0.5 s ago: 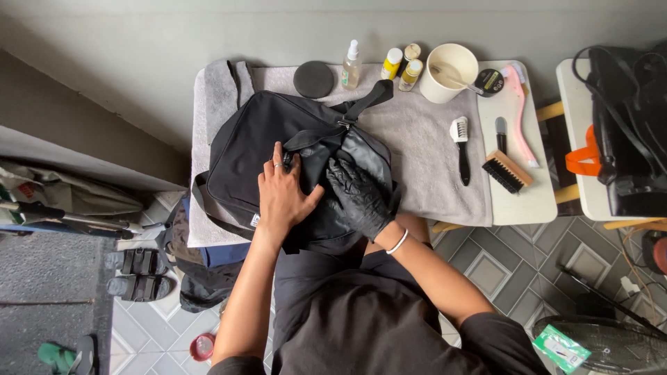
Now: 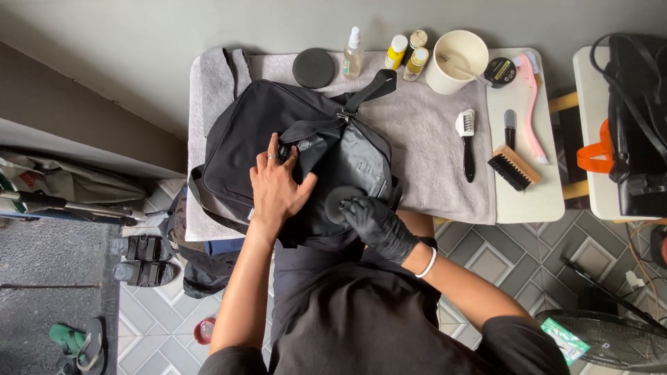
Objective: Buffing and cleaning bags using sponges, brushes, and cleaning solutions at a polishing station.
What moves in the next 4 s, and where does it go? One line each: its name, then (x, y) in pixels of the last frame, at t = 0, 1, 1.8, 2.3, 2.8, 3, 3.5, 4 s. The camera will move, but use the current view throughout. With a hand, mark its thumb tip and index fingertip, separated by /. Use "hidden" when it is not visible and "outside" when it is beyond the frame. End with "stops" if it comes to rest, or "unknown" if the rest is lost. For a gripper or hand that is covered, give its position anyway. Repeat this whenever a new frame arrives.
round black sponge pad: (343, 204) (337, 209) (358, 183) (359, 177) (357, 180) (356, 181) (357, 181) (351, 179)
left hand: (312, 178)/(296, 150) (314, 181)/(294, 152) (345, 236)/(313, 158) (350, 231)/(316, 157) (353, 222)/(315, 152) (353, 226)/(312, 154) (351, 225)/(316, 156) (354, 229)/(316, 156)
right hand: (346, 218)/(346, 203) (333, 212)/(332, 192) (343, 202)/(360, 162) (350, 194)/(350, 154) (349, 190)/(340, 158) (350, 187)/(337, 160) (351, 184)/(344, 162) (351, 185)/(341, 166)

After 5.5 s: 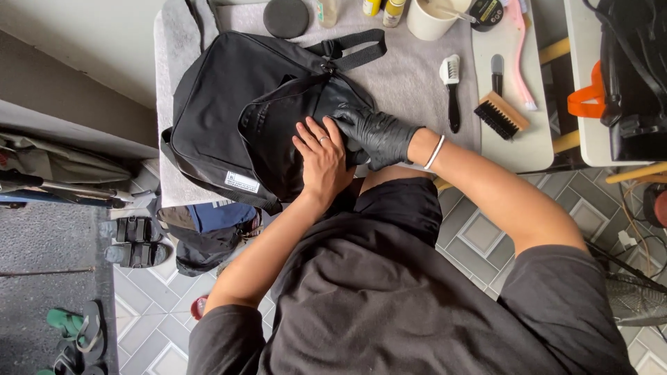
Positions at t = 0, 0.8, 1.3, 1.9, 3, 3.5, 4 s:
round black sponge pad: (352, 135) hidden hidden hidden hidden (342, 132) (339, 110)
left hand: (349, 172)/(325, 118) (349, 169)/(325, 121) (351, 170)/(327, 123) (352, 168)/(326, 120) (356, 172)/(326, 121) (355, 187)/(316, 116) (298, 141)/(304, 109)
right hand: (356, 175)/(322, 118) (352, 174)/(321, 125) (357, 175)/(326, 122) (337, 158)/(329, 109) (357, 170)/(329, 120) (348, 157)/(331, 119) (328, 107)/(335, 105)

